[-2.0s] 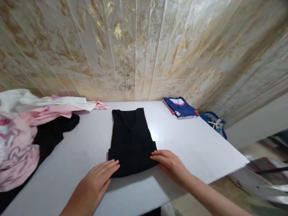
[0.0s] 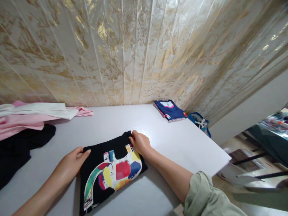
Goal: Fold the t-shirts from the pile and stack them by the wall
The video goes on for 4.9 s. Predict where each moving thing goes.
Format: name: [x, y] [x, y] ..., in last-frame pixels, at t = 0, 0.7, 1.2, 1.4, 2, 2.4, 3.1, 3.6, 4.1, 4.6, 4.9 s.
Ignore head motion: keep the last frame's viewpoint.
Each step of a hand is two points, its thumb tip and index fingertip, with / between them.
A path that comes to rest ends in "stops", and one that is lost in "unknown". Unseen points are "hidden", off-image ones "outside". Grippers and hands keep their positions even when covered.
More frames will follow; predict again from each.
black t-shirt with colorful elephant print: [112, 170] [111, 160] [111, 157] [112, 155] [112, 155] [112, 113] [118, 144] [118, 143] stops
left hand: [96, 151]/[87, 157] [93, 141]/[88, 146] [90, 140]/[86, 144] [90, 140]/[87, 142] [93, 141]/[89, 142] [87, 124]/[88, 116] [98, 150]/[95, 147] [100, 135]/[98, 131] [102, 132]/[102, 125] [103, 131]/[104, 125] [92, 150]/[91, 142]
right hand: [130, 138]/[132, 138] [130, 133]/[132, 136] [129, 135]/[130, 136] [129, 133]/[130, 134] [126, 134]/[126, 131] [137, 113]/[137, 109] [140, 143]/[138, 137] [135, 132]/[134, 126] [134, 128]/[130, 123] [132, 128]/[129, 123] [139, 138]/[138, 131]

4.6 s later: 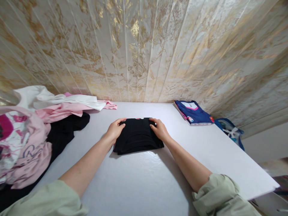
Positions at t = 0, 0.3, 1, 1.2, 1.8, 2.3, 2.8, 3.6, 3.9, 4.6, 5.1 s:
left hand: [126, 124]/[127, 118] [118, 139]/[116, 131] [119, 152]/[118, 149] [122, 146]/[119, 148] [118, 150]/[117, 152] [119, 149]/[116, 150] [119, 151]/[118, 152] [116, 145]/[118, 148] [122, 145]/[121, 145] [117, 144]/[117, 145] [122, 147]/[122, 148]
right hand: [152, 125]/[149, 119] [159, 136]/[158, 129] [157, 146]/[157, 139] [160, 142]/[161, 142] [161, 139]/[160, 139] [126, 165]/[123, 155] [128, 158]/[130, 148] [132, 156]/[127, 144] [131, 161]/[127, 147] [130, 159]/[126, 147] [130, 154]/[124, 148]

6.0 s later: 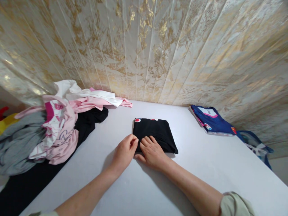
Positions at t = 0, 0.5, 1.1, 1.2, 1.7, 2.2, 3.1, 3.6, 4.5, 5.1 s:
left hand: [136, 140]/[137, 144] [132, 141]/[136, 136] [129, 151]/[132, 149] [132, 152]/[133, 150] [130, 149]/[132, 149] [129, 152]/[132, 152] [144, 147]/[146, 143] [167, 152]/[171, 151] [167, 151]/[175, 146] [166, 144]/[171, 143]
right hand: [134, 156]/[138, 147] [137, 154]/[139, 148] [141, 150]/[137, 144] [140, 151]/[135, 147] [140, 148]/[137, 147] [142, 148]/[138, 150] [180, 142]/[175, 139] [177, 145]/[176, 145] [178, 145]/[177, 145] [178, 145]/[177, 142]

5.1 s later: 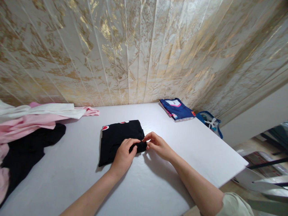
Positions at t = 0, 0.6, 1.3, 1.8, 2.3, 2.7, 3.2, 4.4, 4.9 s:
left hand: [136, 146]/[141, 143] [139, 148]/[142, 141] [140, 147]/[144, 144] [138, 157]/[141, 151] [139, 159]/[140, 149] [136, 159]/[137, 150] [135, 156]/[136, 152] [123, 162]/[123, 151] [139, 168]/[134, 148]
right hand: [146, 143]/[145, 140] [144, 147]/[145, 146] [147, 145]/[146, 149] [145, 146]/[145, 142] [145, 146]/[143, 143] [145, 149]/[142, 146] [144, 149]/[143, 146] [140, 147]/[137, 145] [133, 140]/[128, 138]

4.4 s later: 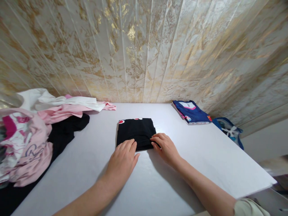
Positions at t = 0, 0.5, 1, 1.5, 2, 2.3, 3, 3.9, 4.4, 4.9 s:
left hand: [137, 154]/[137, 144] [150, 162]/[146, 143] [146, 161]/[146, 147] [118, 160]/[122, 149] [123, 124]/[119, 128] [124, 126]/[119, 129] [117, 125]/[117, 128] [139, 129]/[142, 130] [136, 125]/[140, 126] [137, 126]/[140, 127]
right hand: [152, 143]/[149, 141] [145, 135]/[141, 133] [139, 134]/[135, 132] [128, 142]/[123, 133] unknown

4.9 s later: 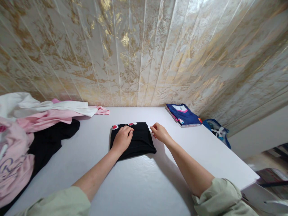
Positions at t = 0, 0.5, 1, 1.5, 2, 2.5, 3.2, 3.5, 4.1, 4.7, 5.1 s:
left hand: [131, 131]/[134, 132] [142, 133]/[144, 135] [145, 133]/[142, 135] [148, 134]/[144, 136] [107, 138]/[103, 141] [117, 135]/[114, 135] [111, 138]/[111, 138] [112, 139]/[110, 141] [110, 139]/[109, 140] [113, 128]/[114, 128] [110, 128]/[111, 128]
right hand: [150, 128]/[151, 130] [148, 134]/[149, 134] [151, 134]/[144, 133] [149, 134]/[149, 134] [146, 134]/[149, 135] [147, 132]/[148, 137] [151, 133]/[149, 134] [148, 134]/[149, 135] [151, 133]/[150, 135] [146, 127]/[145, 126] [147, 125]/[146, 126]

